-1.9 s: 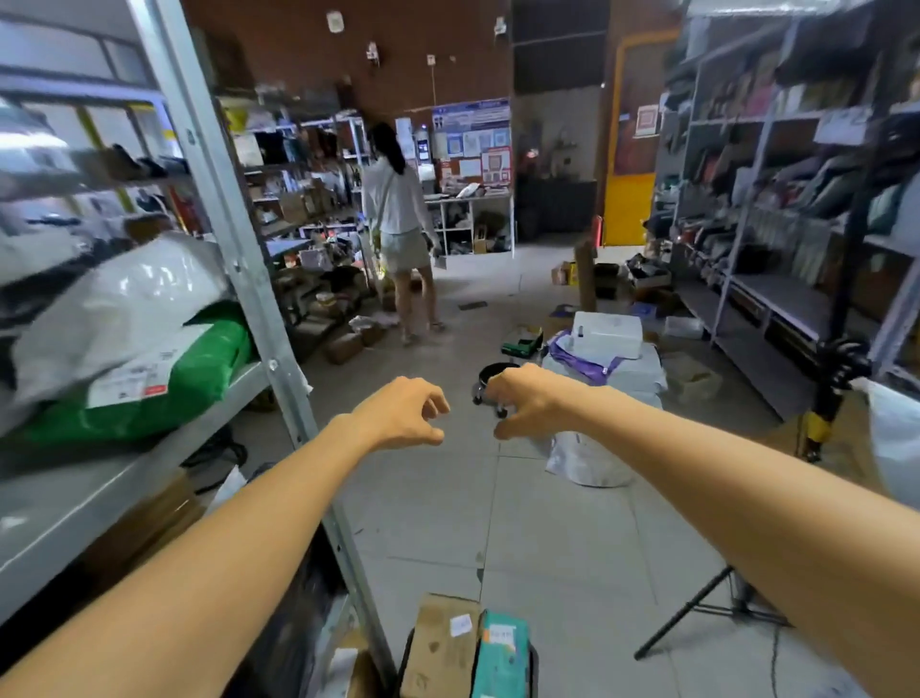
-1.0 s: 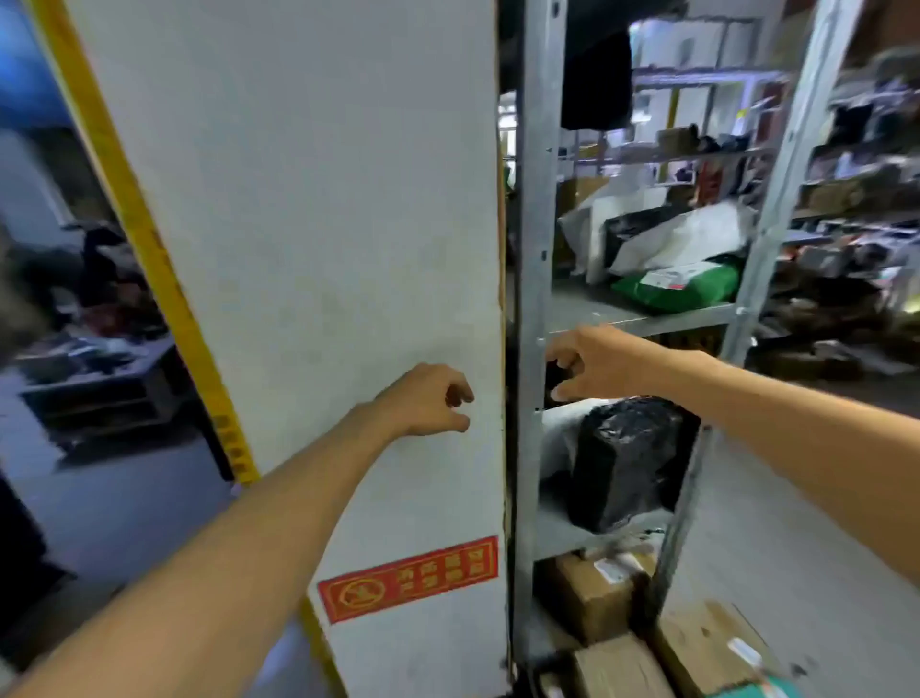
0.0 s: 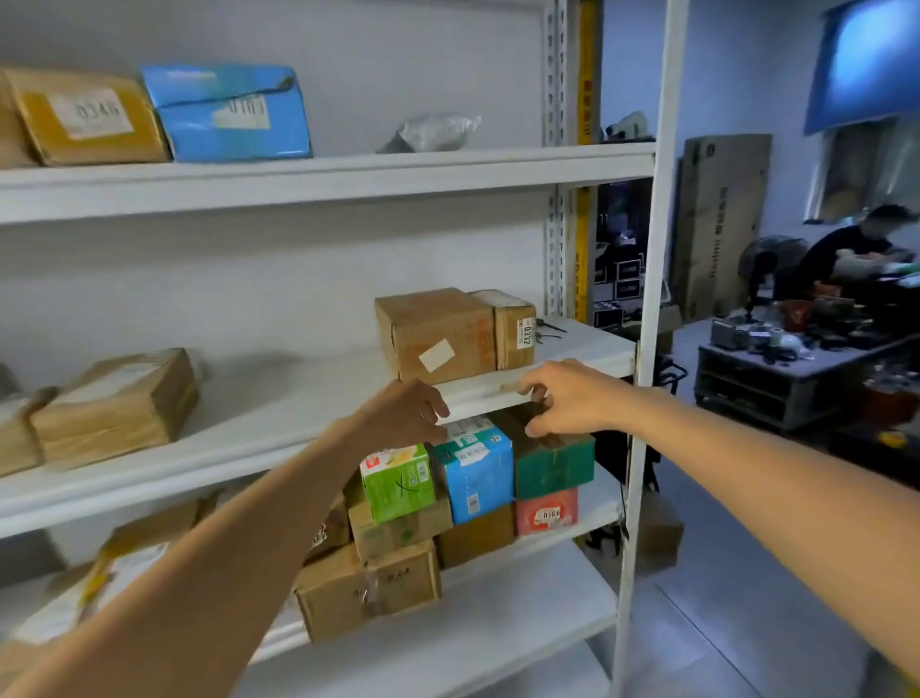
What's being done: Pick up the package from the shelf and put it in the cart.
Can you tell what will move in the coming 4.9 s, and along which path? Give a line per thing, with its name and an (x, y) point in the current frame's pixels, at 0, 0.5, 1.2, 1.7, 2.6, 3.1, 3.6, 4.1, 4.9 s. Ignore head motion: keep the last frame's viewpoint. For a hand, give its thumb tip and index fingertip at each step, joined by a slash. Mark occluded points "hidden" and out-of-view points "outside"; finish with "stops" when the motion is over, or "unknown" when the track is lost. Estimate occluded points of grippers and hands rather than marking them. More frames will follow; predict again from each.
cardboard box with orange print: (436, 337) (436, 337) (437, 333) (364, 355) (337, 327) (337, 326) (349, 318) (322, 335) (320, 340)
left hand: (445, 430)/(448, 413) (396, 355)/(394, 341) (403, 329)/(387, 332) (334, 328)/(317, 355) (298, 347)/(267, 329) (261, 363)/(252, 331) (275, 364)/(264, 304) (226, 345)/(239, 321) (252, 348)/(237, 298)
right hand: (522, 431)/(515, 385) (476, 363)/(471, 330) (465, 313)/(473, 313) (385, 319)/(408, 321) (350, 334)/(379, 315) (368, 355)/(383, 313) (392, 333)/(384, 307) (367, 291)/(354, 280) (359, 282)/(359, 309)

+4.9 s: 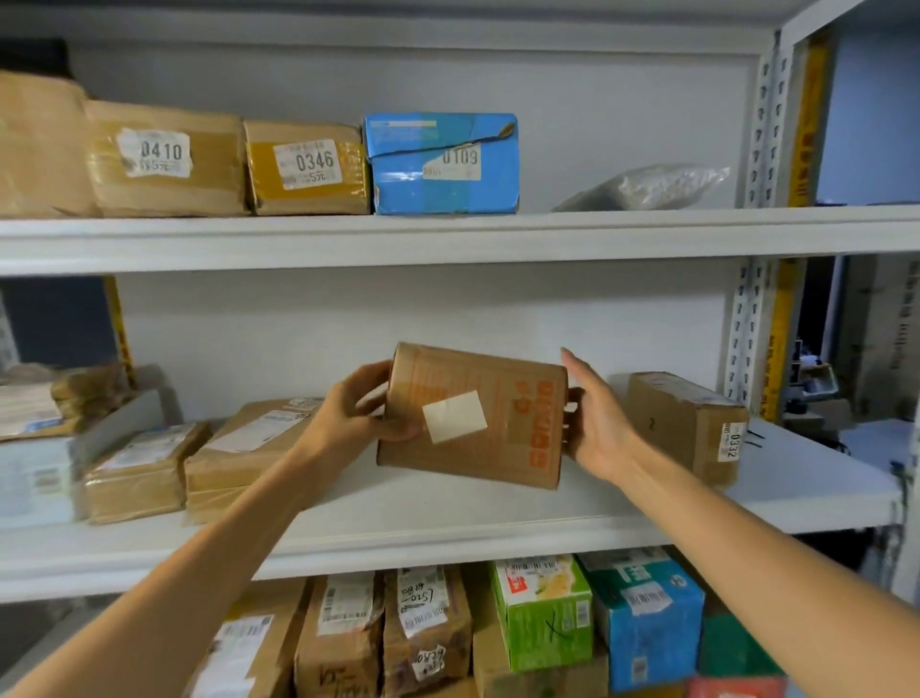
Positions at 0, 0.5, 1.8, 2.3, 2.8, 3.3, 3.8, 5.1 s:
cardboard box with orange print: (474, 417) (424, 450) (402, 442) (402, 442) (402, 442) (402, 442) (402, 442) hidden
narrow brown box labeled 0332: (687, 426) (687, 426) (687, 426) (687, 426) (687, 426) (700, 424) (705, 417) hidden
left hand: (424, 435)/(408, 366) (368, 466)/(351, 436) (545, 472)/(537, 428) (663, 477)/(646, 439) (691, 458)/(656, 414) (723, 434)/(667, 389) (726, 444)/(681, 382) unknown
right hand: (548, 361)/(540, 394) (466, 427)/(464, 429) (609, 481)/(625, 437) (769, 476)/(769, 427) (745, 447)/(741, 414) (726, 441)/(703, 409) (733, 445)/(702, 391) unknown

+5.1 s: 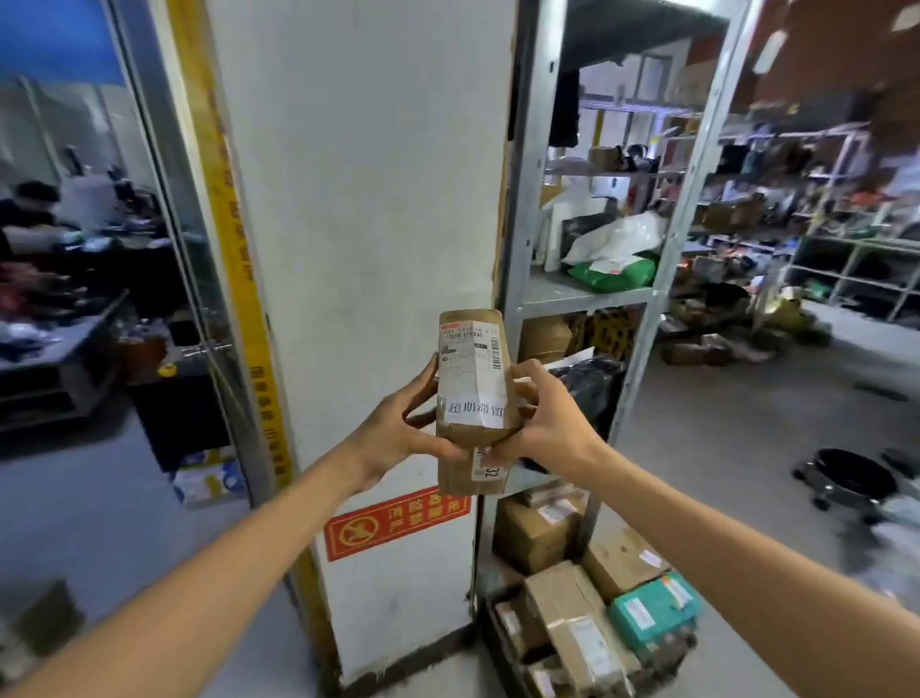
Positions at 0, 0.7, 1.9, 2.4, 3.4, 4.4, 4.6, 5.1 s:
narrow brown box labeled 0332: (474, 399) (658, 423) (586, 496) (541, 577) (523, 597) stops
left hand: (461, 457)/(448, 355) (630, 461)/(657, 391) (581, 503)/(576, 481) (542, 593)/(533, 570) (533, 629)/(516, 606) (654, 449)/(659, 446) (692, 412)/(696, 408) (722, 369)/(731, 367)
right hand: (480, 464)/(499, 384) (647, 471)/(690, 429) (587, 504)/(595, 494) (549, 591)/(546, 574) (542, 614)/(538, 602) (682, 459)/(688, 441) (716, 419)/(738, 413) (772, 375)/(794, 376)

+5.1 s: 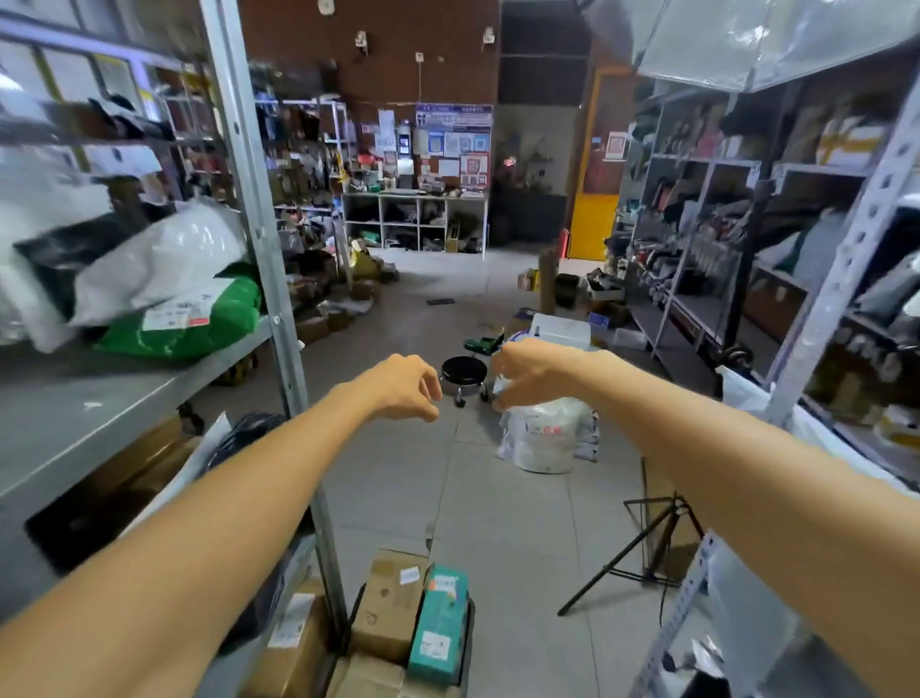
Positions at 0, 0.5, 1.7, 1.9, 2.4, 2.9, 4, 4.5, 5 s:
left hand: (435, 414)/(438, 402) (313, 540)/(309, 516) unknown
right hand: (493, 402)/(505, 388) (403, 499)/(396, 452) unknown

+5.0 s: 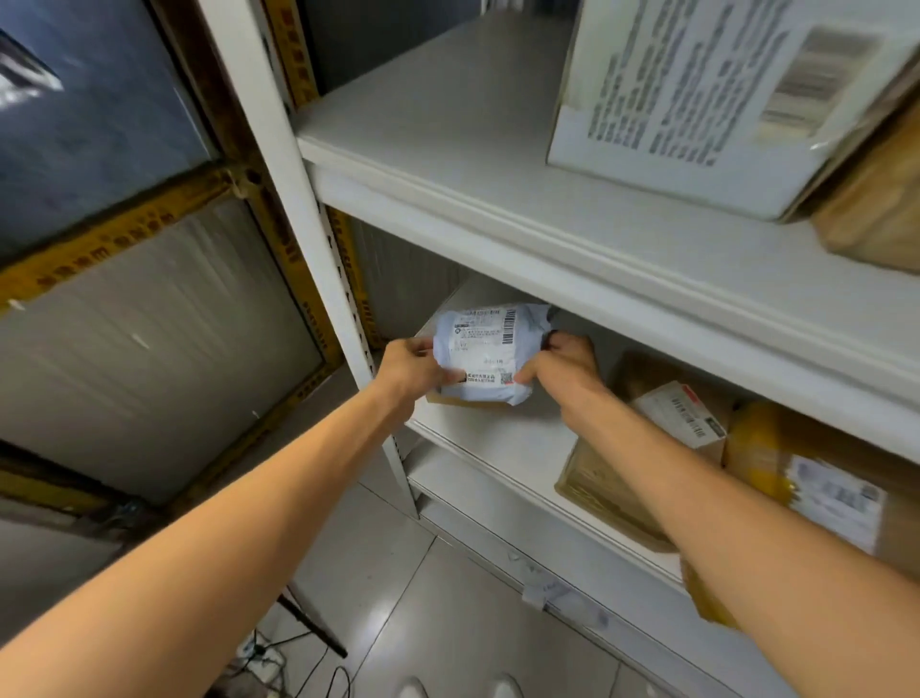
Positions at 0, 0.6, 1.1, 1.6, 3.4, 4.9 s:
pale blue plastic mailer: (486, 353) (506, 389) (503, 373) (504, 408) (500, 328) (503, 356)
small box with orange tape: (457, 399) (457, 399) (457, 399) hidden (469, 378) (489, 392)
left hand: (461, 379)/(443, 347) (472, 377)/(467, 385) (440, 382)/(456, 379) (456, 411)/(433, 378) (447, 384)/(431, 340) (458, 385)/(438, 367)
right hand: (524, 381)/(515, 354) (544, 406)/(547, 369) (575, 384)/(560, 395) (557, 419)/(580, 378) (539, 354)/(551, 343) (520, 398)/(536, 370)

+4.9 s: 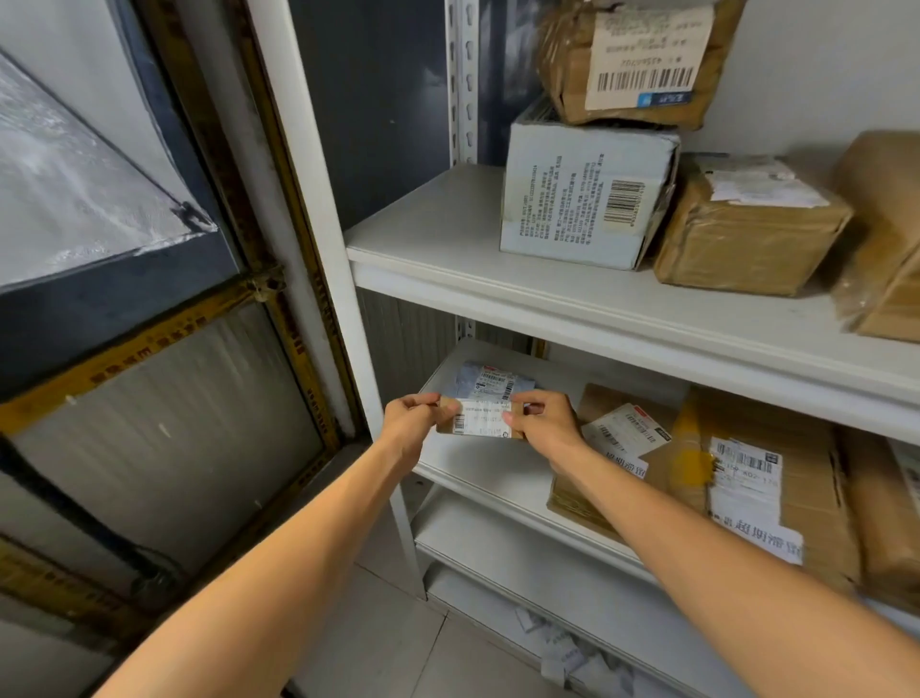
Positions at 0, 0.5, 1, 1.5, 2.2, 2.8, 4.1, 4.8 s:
small box with orange tape: (482, 417) (494, 405) (497, 409) (494, 391) (490, 388) (472, 421) (476, 436) (476, 436)
left hand: (457, 411)/(440, 403) (465, 405)/(459, 395) (472, 419)/(453, 403) (466, 398)/(467, 403) (469, 420)/(462, 404) (466, 439)/(447, 421) (566, 491)/(549, 438) (572, 512)/(564, 460)
right hand: (506, 419)/(515, 398) (528, 383)/(533, 395) (524, 433)/(537, 395) (535, 385)/(530, 383) (522, 381)/(540, 389) (496, 425)/(495, 417) (610, 526)/(647, 495) (618, 551)/(647, 506)

